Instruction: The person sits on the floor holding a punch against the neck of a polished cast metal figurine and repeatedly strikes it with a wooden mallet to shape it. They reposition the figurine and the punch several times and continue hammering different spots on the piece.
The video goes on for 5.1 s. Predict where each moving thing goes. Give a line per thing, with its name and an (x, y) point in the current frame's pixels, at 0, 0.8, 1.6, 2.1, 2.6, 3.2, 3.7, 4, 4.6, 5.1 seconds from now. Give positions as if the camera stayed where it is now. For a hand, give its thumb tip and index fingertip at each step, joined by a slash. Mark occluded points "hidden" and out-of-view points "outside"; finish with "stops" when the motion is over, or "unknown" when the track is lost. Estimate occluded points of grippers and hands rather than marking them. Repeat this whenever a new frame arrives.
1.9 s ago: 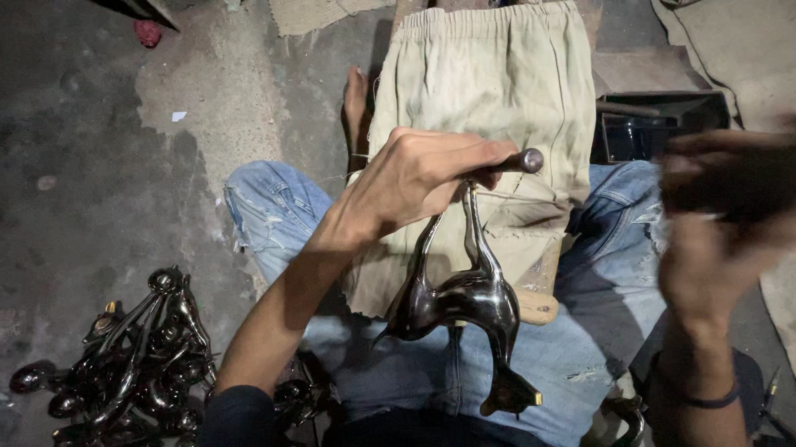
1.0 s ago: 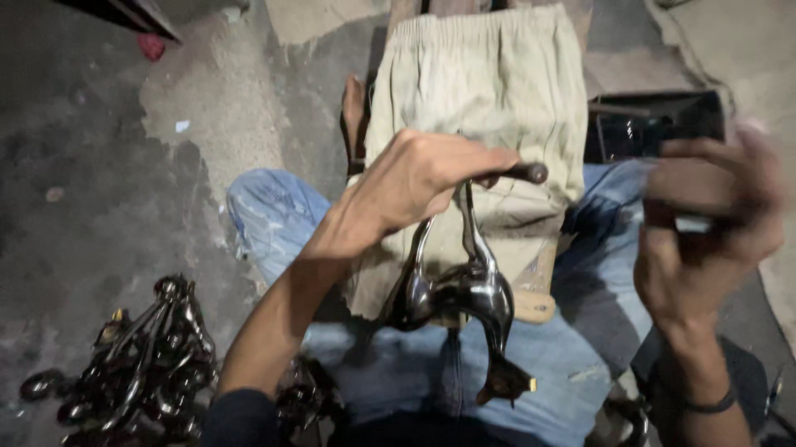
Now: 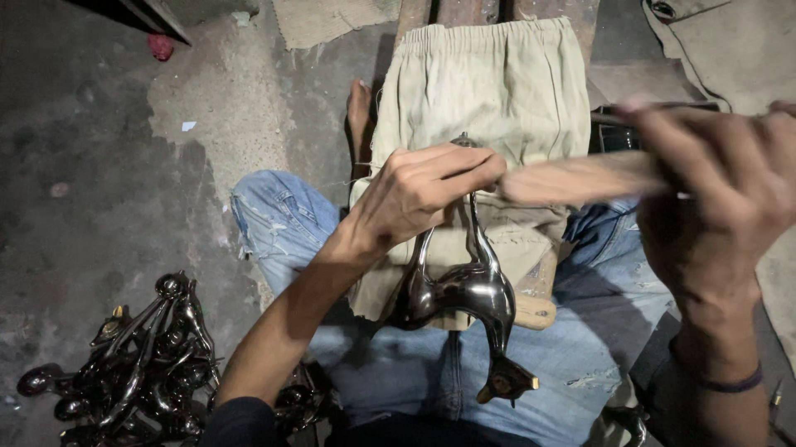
dark metal punch: (493, 184) (516, 160) (522, 159) (507, 114) (547, 134) (547, 151) (546, 136) (550, 139) (551, 132) (525, 120)
wooden mallet stick: (603, 178) (756, 174) (756, 209) (731, 233) (675, 176) (621, 190) (658, 188) (694, 176) (693, 155) (715, 127)
left hand: (471, 182)/(496, 164) (476, 166)/(513, 149) (467, 156)/(519, 149) (490, 133)/(519, 97) (503, 141)/(569, 113) (521, 167)/(558, 144) (522, 155)/(559, 121) (523, 157)/(561, 126) (506, 132)/(565, 108) (472, 138)/(528, 108)
right hand: (646, 151)/(642, 123) (689, 161)/(702, 125) (681, 220)/(674, 145) (653, 222)/(729, 197) (619, 198)/(659, 182) (582, 239)/(633, 183) (595, 234)/(654, 191) (623, 216)/(690, 182) (635, 195)/(693, 148) (684, 172)/(712, 79)

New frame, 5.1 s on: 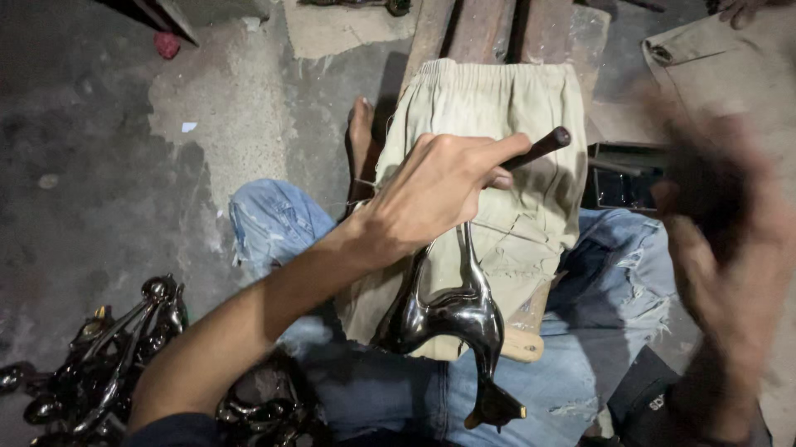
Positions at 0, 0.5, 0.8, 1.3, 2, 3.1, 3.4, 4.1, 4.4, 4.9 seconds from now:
dark metal punch: (525, 154) (535, 158) (538, 169) (540, 152) (545, 156) (494, 156) (503, 152) (534, 171) (534, 175) (511, 132)
wooden mallet stick: (703, 180) (723, 173) (625, 204) (681, 211) (653, 165) (674, 98) (689, 161) (643, 199) (660, 202) (674, 209)
left hand: (472, 166)/(528, 143) (478, 165)/(542, 142) (495, 181)/(547, 153) (512, 175)/(546, 139) (516, 177)/(555, 145) (468, 176)/(487, 153) (479, 164)/(503, 145) (509, 184)/(538, 160) (515, 192)/(546, 174) (487, 145)/(511, 130)
right hand: (672, 218)/(703, 136) (647, 205)/(739, 148) (605, 247)/(640, 191) (610, 242)/(653, 217) (632, 218)/(649, 142) (647, 150)/(647, 53) (662, 190)/(711, 92) (641, 233)/(658, 179) (649, 247)/(677, 191) (623, 236)/(652, 233)

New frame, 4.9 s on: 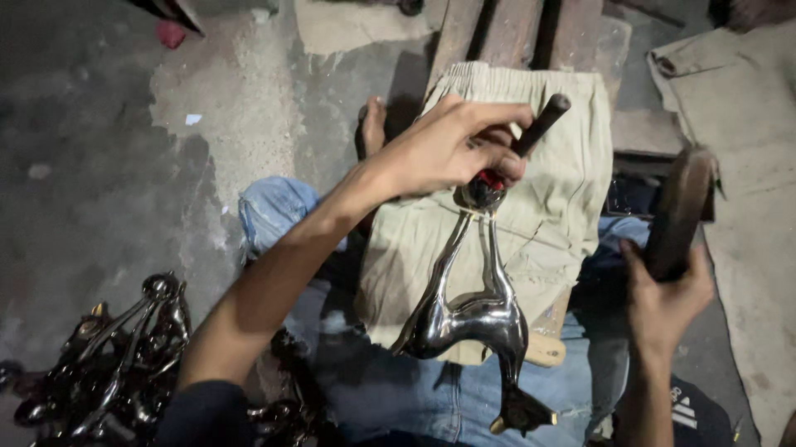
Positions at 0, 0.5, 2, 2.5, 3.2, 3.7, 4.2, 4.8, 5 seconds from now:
dark metal punch: (530, 137) (533, 145) (517, 159) (527, 178) (517, 142) (507, 144) (479, 150) (476, 163) (478, 167)
wooden mallet stick: (678, 217) (674, 131) (703, 159) (643, 174) (716, 145) (766, 87) (642, 96) (538, 132) (521, 139)
left hand: (505, 149)/(530, 135) (505, 148)/(538, 135) (505, 179)/(519, 146) (509, 179)/(534, 174) (511, 159)/(521, 141) (497, 159)/(511, 141) (482, 171)/(488, 158) (470, 176)/(485, 167) (466, 171)/(475, 162)
right hand: (627, 242)/(656, 240) (674, 187)/(693, 107) (687, 198)/(683, 136) (692, 217)/(687, 151) (695, 216)/(731, 159) (712, 140)/(683, 136) (651, 160)/(663, 74) (635, 173)/(592, 87) (629, 177)/(578, 113)

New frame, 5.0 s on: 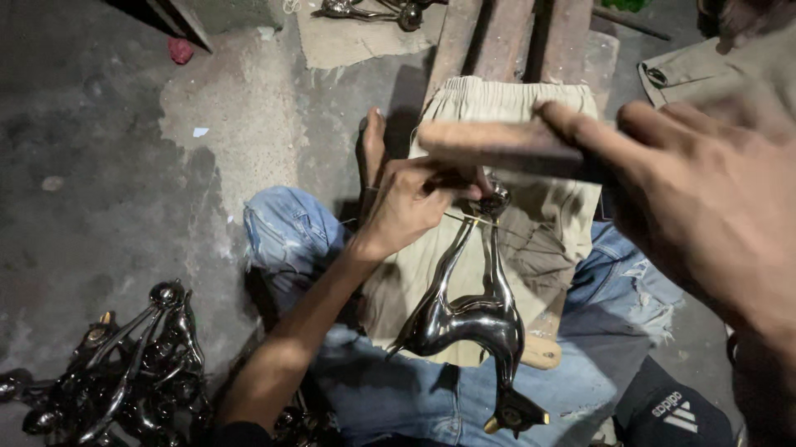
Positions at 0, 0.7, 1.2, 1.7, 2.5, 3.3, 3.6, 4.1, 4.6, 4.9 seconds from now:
dark metal punch: (475, 176) (428, 146) (511, 161) (537, 169) (544, 169) (549, 172) (540, 179) (510, 154) (528, 159) (537, 161)
wooden mallet stick: (516, 149) (581, 198) (623, 229) (699, 153) (630, 178) (749, 150) (757, 130) (673, 129) (611, 123) (622, 126)
polished metal deer figurine: (468, 324) (441, 334) stops
left hand: (464, 180)/(473, 171) (449, 170)/(447, 154) (506, 183)/(521, 158) (509, 187)/(535, 152) (528, 189)/(547, 151) (508, 185)/(556, 148) (488, 192)/(542, 166) (504, 174)/(506, 151) (512, 179)/(529, 138) (520, 180)/(538, 140)
right hand: (620, 184)/(570, 123) (499, 424)/(483, 395) (576, 271)/(605, 239) (637, 190)/(686, 161) (607, 224)/(635, 161) (653, 188)/(710, 148) (653, 185)/(710, 105) (658, 196)/(689, 106) (652, 158)/(646, 73) (643, 190)/(640, 104)

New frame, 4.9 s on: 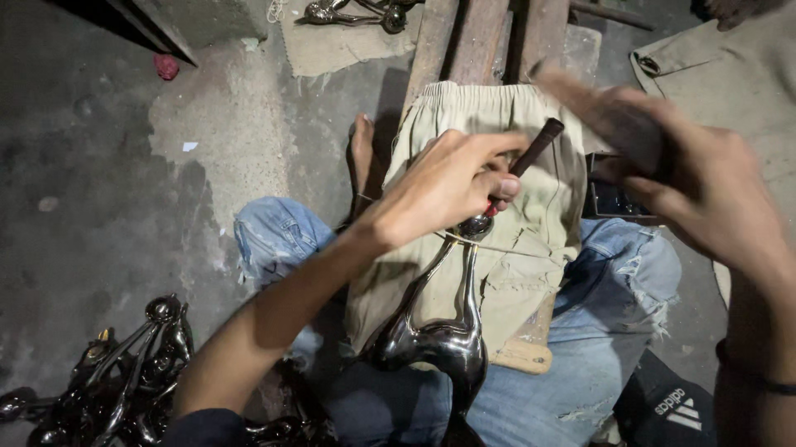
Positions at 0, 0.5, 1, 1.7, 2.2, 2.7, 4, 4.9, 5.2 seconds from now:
dark metal punch: (525, 160) (525, 163) (503, 159) (496, 150) (509, 153) (492, 155) (481, 150) (499, 155) (433, 165)
wooden mallet stick: (609, 120) (679, 90) (576, 123) (602, 51) (643, 66) (572, 102) (560, 63) (615, 55) (635, 143)
left hand: (508, 180)/(525, 139) (503, 181)/(527, 145) (494, 175)/(497, 154) (492, 172)/(495, 138) (502, 176)/(514, 138) (489, 177)/(489, 157) (490, 172)/(486, 164) (491, 180)/(494, 161) (444, 188)/(439, 164)
right hand: (634, 185)/(626, 98) (624, 173)/(652, 91) (631, 173)/(615, 93) (596, 123)/(588, 28) (608, 138)/(618, 40) (625, 130)/(615, 55) (566, 104)/(564, 4) (594, 131)/(593, 32) (620, 198)/(651, 99)

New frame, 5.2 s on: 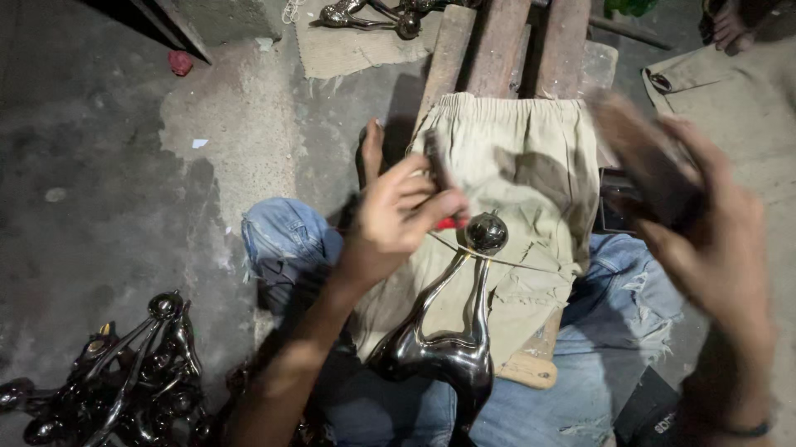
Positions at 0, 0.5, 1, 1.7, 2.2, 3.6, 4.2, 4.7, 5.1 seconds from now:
dark metal punch: (443, 174) (372, 232) (345, 295) (345, 289) (379, 316) (369, 310) (368, 328) (390, 336) (375, 327)
wooden mallet stick: (647, 161) (603, 288) hidden hidden outside stops
polished metal deer figurine: (439, 358) (439, 358) (439, 358) (495, 345) (518, 319) (488, 315) (487, 339) (499, 338) (496, 327)
left hand: (453, 197)/(449, 173) (387, 245)/(384, 231) (362, 301)/(360, 275) (362, 301)/(359, 284) (396, 330)/(396, 315) (420, 315)/(404, 304) (432, 357)/(404, 323) (475, 359)/(444, 297) (464, 347)/(417, 280)
right hand: (629, 215)/(666, 119) (578, 308)/(612, 265) (526, 382)/(544, 354) (530, 365)/(565, 332) (587, 351)/(625, 327) (511, 359)/(540, 295) (480, 389)/(487, 335) (521, 296)/(551, 217) (521, 254)/(521, 237)

